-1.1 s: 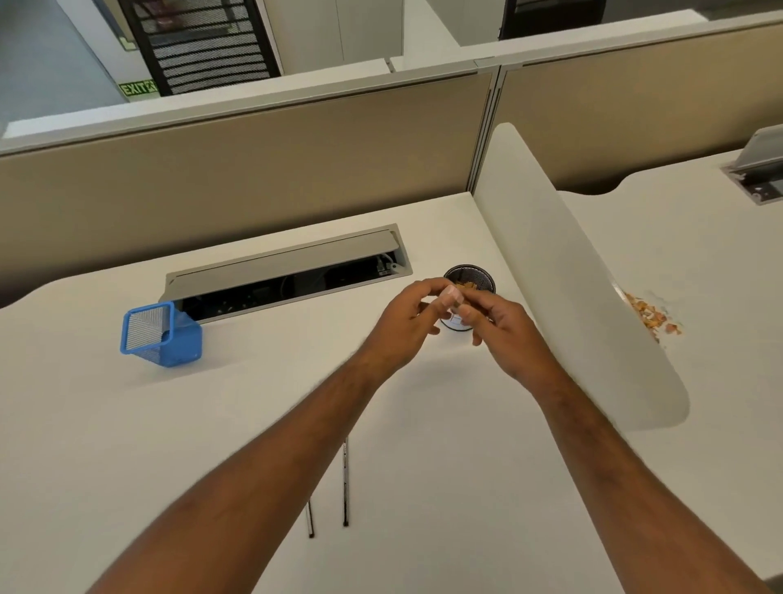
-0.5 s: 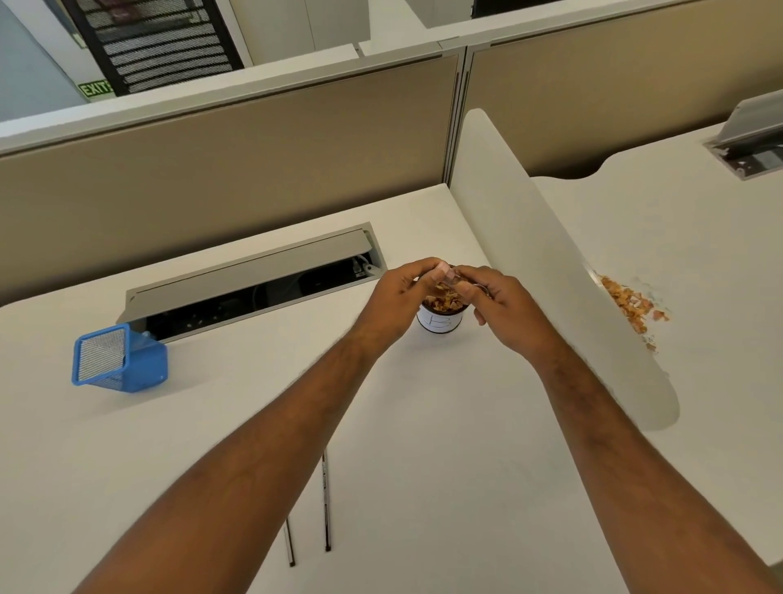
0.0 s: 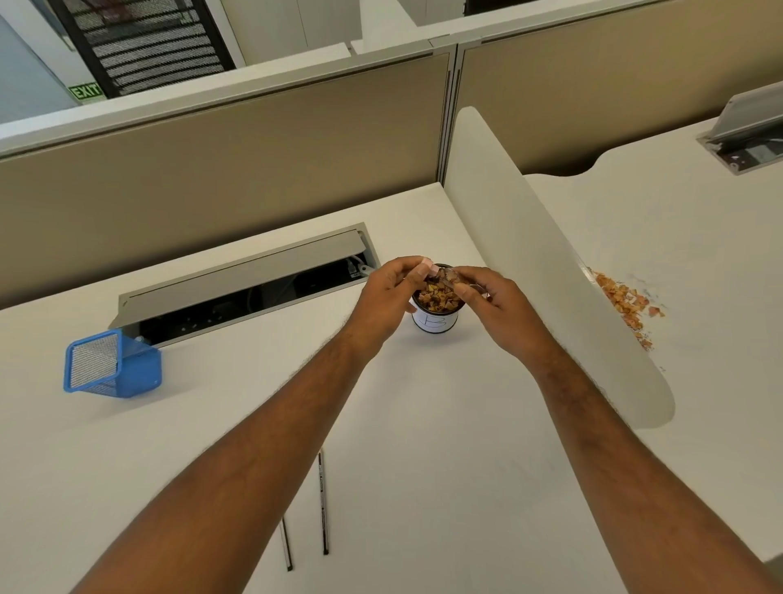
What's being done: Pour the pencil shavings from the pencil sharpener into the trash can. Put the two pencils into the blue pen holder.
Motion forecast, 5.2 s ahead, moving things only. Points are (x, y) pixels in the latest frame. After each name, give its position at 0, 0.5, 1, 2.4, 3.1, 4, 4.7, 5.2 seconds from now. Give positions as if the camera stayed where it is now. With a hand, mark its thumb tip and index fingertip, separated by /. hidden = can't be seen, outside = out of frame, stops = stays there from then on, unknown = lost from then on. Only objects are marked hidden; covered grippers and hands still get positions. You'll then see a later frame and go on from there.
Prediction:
pink and clear pencil sharpener: (440, 273) (446, 278) (446, 278) (398, 365) (345, 454) (293, 545) (386, 464) (395, 458)
black and silver pencil: (286, 543) (286, 543) (286, 543) (286, 543) (286, 543) (286, 543) (286, 543) (272, 522)
left hand: (421, 259)/(432, 263) (425, 262)/(431, 266) (427, 261)/(428, 263) (359, 350)/(368, 340) (319, 448)/(331, 427) (280, 532)/(291, 525) (268, 504)/(258, 519) (276, 494)/(262, 511)
right hand: (459, 285)/(450, 272) (459, 293)/(460, 280) (459, 295)/(460, 273) (407, 381)/(412, 360) (365, 457)/(361, 440) (302, 556)/(307, 540) (385, 469)/(408, 485) (389, 466)/(409, 468)

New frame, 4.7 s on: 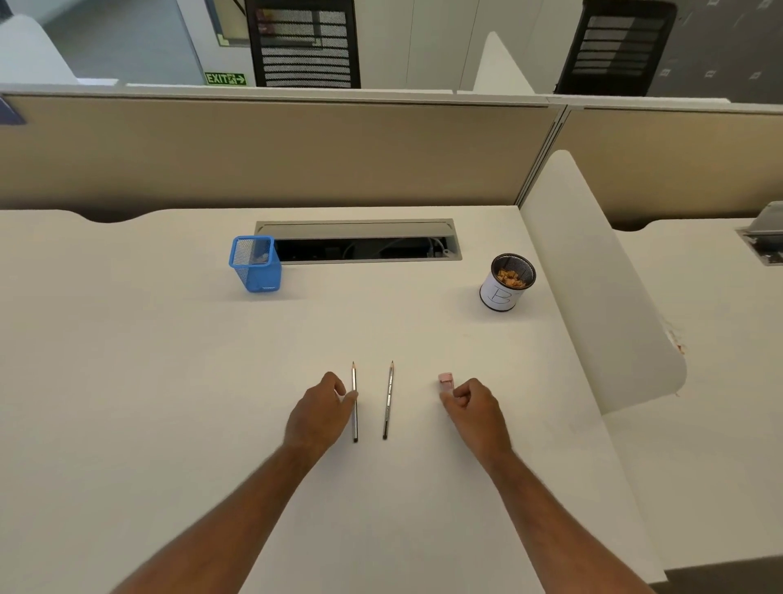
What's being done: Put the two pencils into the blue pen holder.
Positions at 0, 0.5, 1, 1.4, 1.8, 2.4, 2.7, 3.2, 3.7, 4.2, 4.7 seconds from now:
black and silver pencil: (355, 402) (352, 401) (332, 389) (265, 321) (228, 237) (252, 242) (254, 248) (249, 252) stops
black and silver pencil: (389, 400) (389, 400) (389, 400) (389, 400) (389, 400) (389, 400) (389, 400) (389, 400) (396, 402) (342, 327) (266, 222)
left hand: (350, 390)/(340, 398) (353, 388)/(339, 399) (333, 385)/(323, 393) (267, 322)/(262, 328) (231, 242)/(227, 245) (249, 244)/(246, 247) (253, 249)/(247, 252) (239, 268)/(231, 265) (290, 375)/(279, 362) (300, 394)/(282, 366) (300, 396)/(282, 364)
right hand: (445, 389)/(459, 406) (447, 389)/(460, 397) (453, 393)/(470, 391) (430, 392)/(440, 389) (391, 389)/(409, 395) (390, 384)/(407, 395) (389, 383)/(407, 395) (384, 379)/(404, 391) (391, 383)/(404, 394) (347, 320)/(349, 325) (280, 217)/(280, 222)

